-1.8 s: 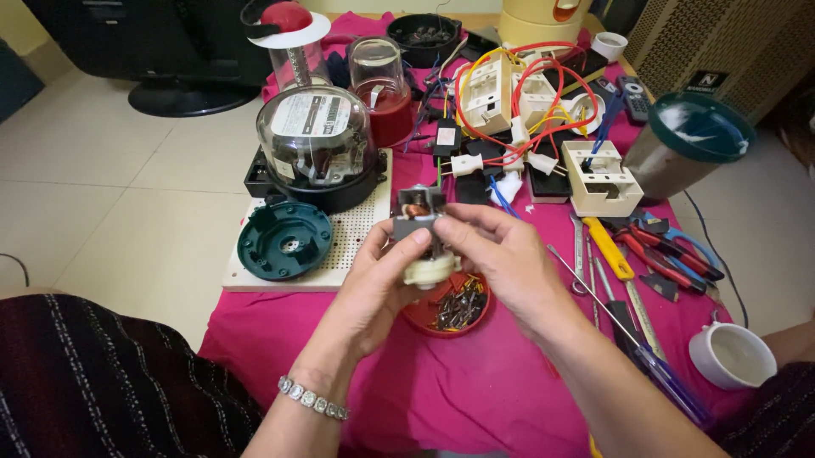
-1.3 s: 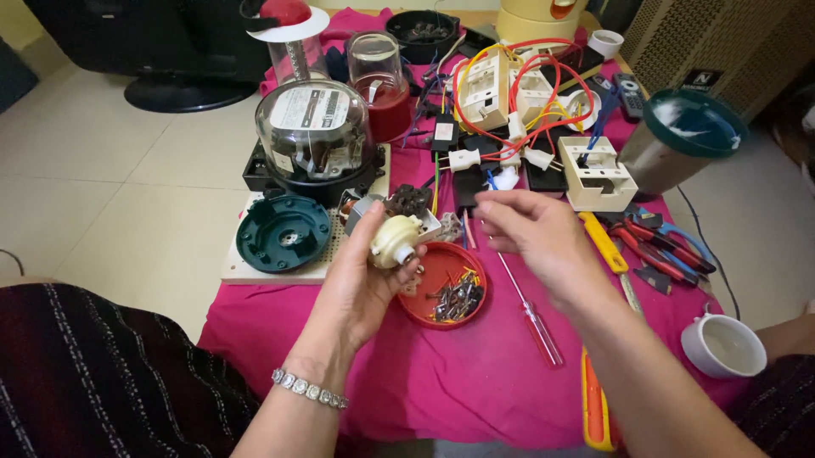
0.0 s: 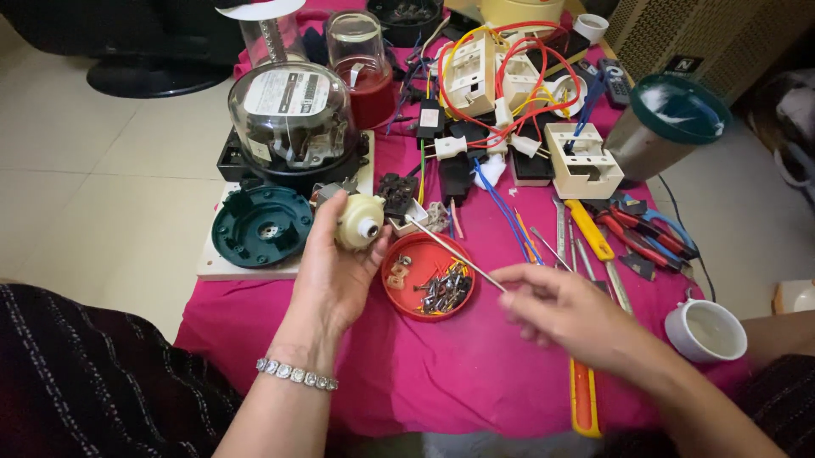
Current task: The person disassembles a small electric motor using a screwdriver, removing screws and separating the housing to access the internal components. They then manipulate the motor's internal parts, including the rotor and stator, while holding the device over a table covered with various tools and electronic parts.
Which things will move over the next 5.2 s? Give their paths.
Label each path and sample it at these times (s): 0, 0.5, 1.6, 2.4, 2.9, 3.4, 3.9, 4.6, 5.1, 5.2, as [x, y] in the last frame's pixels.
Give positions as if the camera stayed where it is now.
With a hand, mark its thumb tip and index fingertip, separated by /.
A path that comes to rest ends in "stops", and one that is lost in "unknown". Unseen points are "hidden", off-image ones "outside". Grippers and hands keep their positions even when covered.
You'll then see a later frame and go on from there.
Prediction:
long screwdriver with red handle: [507, 293] [514, 286] [507, 289] [508, 307] [512, 308] [516, 300] [501, 269] hidden hidden hidden
small black and white switch box: [400, 202] [400, 202] [400, 202] [400, 202] [400, 202] [400, 202] [400, 202] [397, 180] [407, 195] [405, 197]
left hand: [339, 186]/[358, 206] [351, 199]/[351, 198] [354, 201]/[348, 199] [373, 208]/[358, 201] [379, 209]/[358, 208] [369, 206]/[356, 203] [338, 186]/[360, 207] [329, 184]/[344, 209] stops
right hand: [509, 300]/[495, 279] [509, 297]/[489, 276] [504, 293]/[480, 278] [499, 313]/[472, 290] [505, 306]/[488, 333] [500, 307]/[505, 322] [497, 263]/[509, 267] [392, 195]/[423, 181] [400, 214]/[422, 183] [396, 222]/[419, 177]

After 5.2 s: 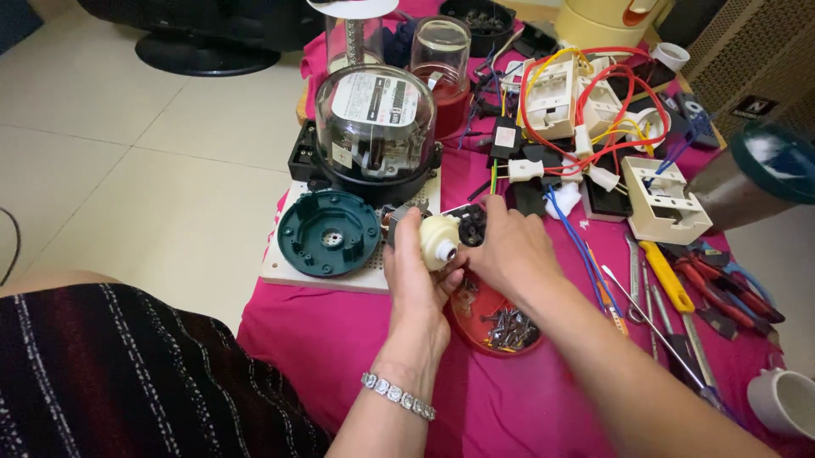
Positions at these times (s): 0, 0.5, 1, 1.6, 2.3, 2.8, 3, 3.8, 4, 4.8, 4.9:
small electric motor with cream plastic housing: [424, 235] [424, 234] [423, 233] [421, 236] [419, 254] [420, 263] [422, 255] [432, 241] [439, 255] [426, 274] [419, 268]
small black and white switch box: [472, 225] [472, 173] [459, 193] [451, 193] stops
left hand: [413, 207]/[417, 232] [416, 207]/[416, 232] [417, 207]/[417, 232] [413, 204]/[415, 231] [417, 223]/[414, 245] [425, 234]/[409, 254] [426, 228]/[407, 248] [443, 222]/[426, 241] [460, 233]/[429, 249] [450, 250]/[405, 264] [450, 250]/[396, 263]
right hand: [460, 250]/[486, 206] [462, 188]/[493, 155] [457, 216]/[473, 174] [544, 270]/[547, 261] [537, 311]/[537, 294] [547, 316]/[536, 300] [548, 311]/[534, 297] [538, 315]/[536, 301] [541, 319]/[535, 304] [541, 334]/[532, 318] [532, 330]/[528, 313]

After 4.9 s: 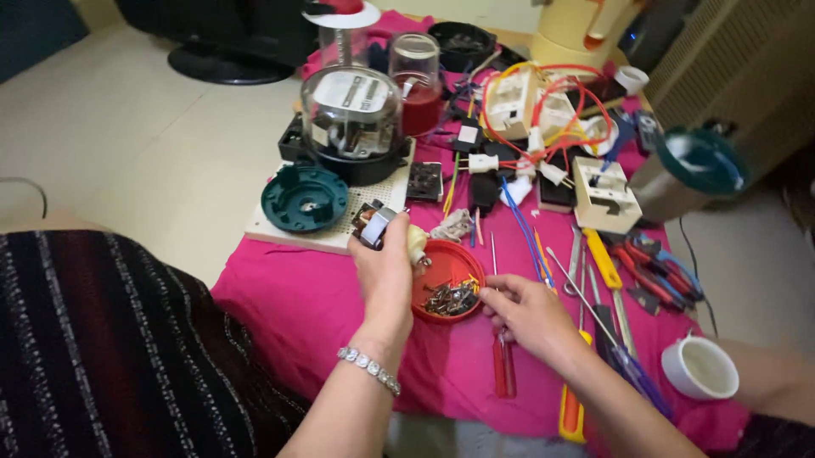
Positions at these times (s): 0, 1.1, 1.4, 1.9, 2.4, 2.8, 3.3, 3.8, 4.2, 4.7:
small electric motor with cream plastic housing: [386, 232] [371, 208] [373, 204] [388, 200] [398, 205] [414, 218] [409, 240] [400, 251] [374, 244] [387, 251]
left hand: [409, 211]/[369, 231] [389, 203]/[350, 211] [389, 198]/[361, 210] [407, 195]/[377, 201] [424, 191]/[369, 194] [432, 215]/[398, 208] [426, 237]/[393, 224] [420, 249]/[388, 235] [396, 233]/[345, 230] [417, 237]/[359, 233]
right hand: [486, 295]/[486, 285] [477, 288]/[475, 292] [476, 279]/[477, 298] [475, 281]/[471, 303] [493, 267]/[488, 286] [493, 277]/[483, 287] [501, 283]/[490, 286] [490, 297]/[482, 294] [493, 305]/[491, 288] [485, 307]/[490, 283]

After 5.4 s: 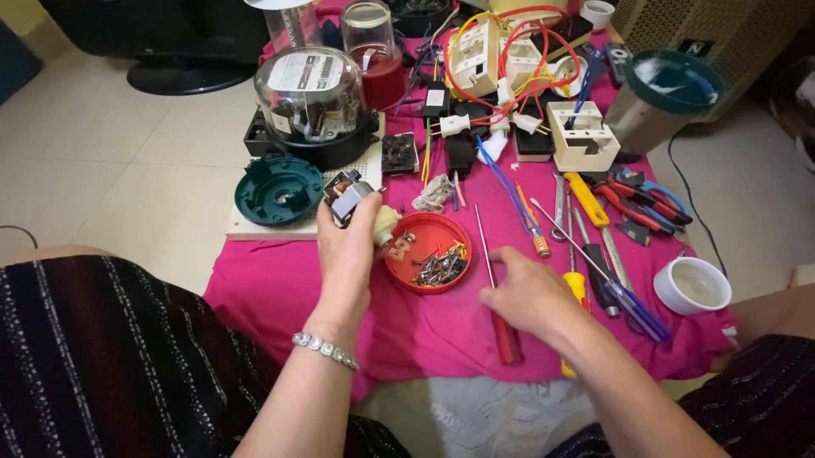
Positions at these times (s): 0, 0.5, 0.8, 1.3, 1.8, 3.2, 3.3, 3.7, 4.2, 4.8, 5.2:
small electric motor with cream plastic housing: [357, 205] [356, 210] [353, 209] [343, 211] [334, 221] [335, 220] [335, 220] [345, 218] [345, 218] [345, 219] [355, 212]
long screwdriver with red handle: [497, 298] [525, 297] [519, 275] [506, 270] [448, 193] [506, 254] [510, 276] [508, 300] stops
left hand: [381, 191]/[334, 192] [361, 189]/[337, 195] [372, 188]/[322, 200] [356, 189]/[310, 208] [351, 199]/[303, 220] [349, 202]/[306, 220] [348, 201]/[307, 219] [346, 206]/[321, 207] [343, 203]/[329, 203] [342, 204]/[333, 202] [357, 203]/[329, 198]
right hand: [483, 299]/[492, 261] [519, 308]/[503, 273] [508, 277]/[502, 256] [486, 270]/[480, 252] [432, 200]/[439, 199] [492, 256]/[488, 246] [495, 281]/[488, 255] [502, 310]/[488, 282] [495, 308]/[477, 279] [497, 304]/[476, 278] [501, 309]/[480, 285]

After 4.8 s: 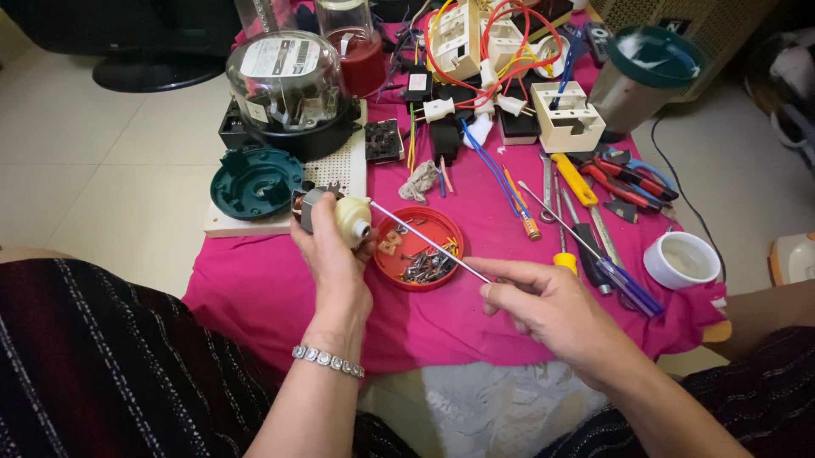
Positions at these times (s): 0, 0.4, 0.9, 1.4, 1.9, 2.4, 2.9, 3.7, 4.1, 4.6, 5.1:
long screwdriver with red handle: [495, 286] [499, 291] [492, 288] [501, 284] [498, 290] [501, 293] [503, 287] [513, 284] stops
left hand: [325, 198]/[316, 197] [340, 196]/[312, 193] [343, 196]/[308, 197] [343, 196]/[307, 196] [336, 192]/[299, 195] [340, 194]/[301, 197] [343, 198]/[305, 196] [349, 197]/[311, 195] [346, 195]/[316, 195] [348, 196]/[309, 198] [356, 188]/[304, 197]
right hand: [491, 293]/[469, 268] [496, 298]/[473, 274] [495, 295]/[482, 280] [495, 300]/[488, 271] [493, 303]/[480, 283] [496, 302]/[478, 294] [504, 295]/[483, 280] [504, 301]/[490, 273] [512, 299]/[486, 262] [511, 297]/[489, 263] [506, 305]/[491, 265]

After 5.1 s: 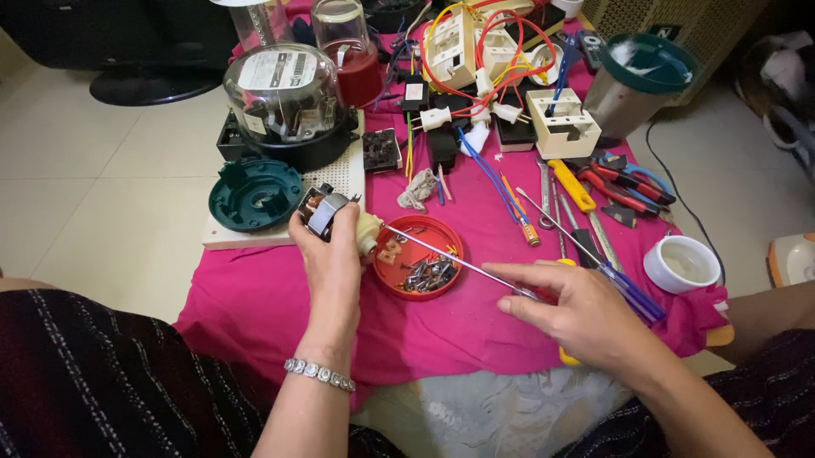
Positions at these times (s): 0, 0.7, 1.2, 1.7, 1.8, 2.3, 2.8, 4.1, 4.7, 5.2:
long screwdriver with red handle: [516, 289] [515, 290] [510, 287] [506, 284] [511, 285] [505, 284] stops
right hand: [505, 312]/[489, 272] [512, 299]/[492, 283] [512, 289]/[491, 277] [510, 288]/[494, 277] [513, 282]/[497, 284] [509, 296]/[495, 284] [510, 296]/[497, 303] [506, 294]/[494, 285] stops

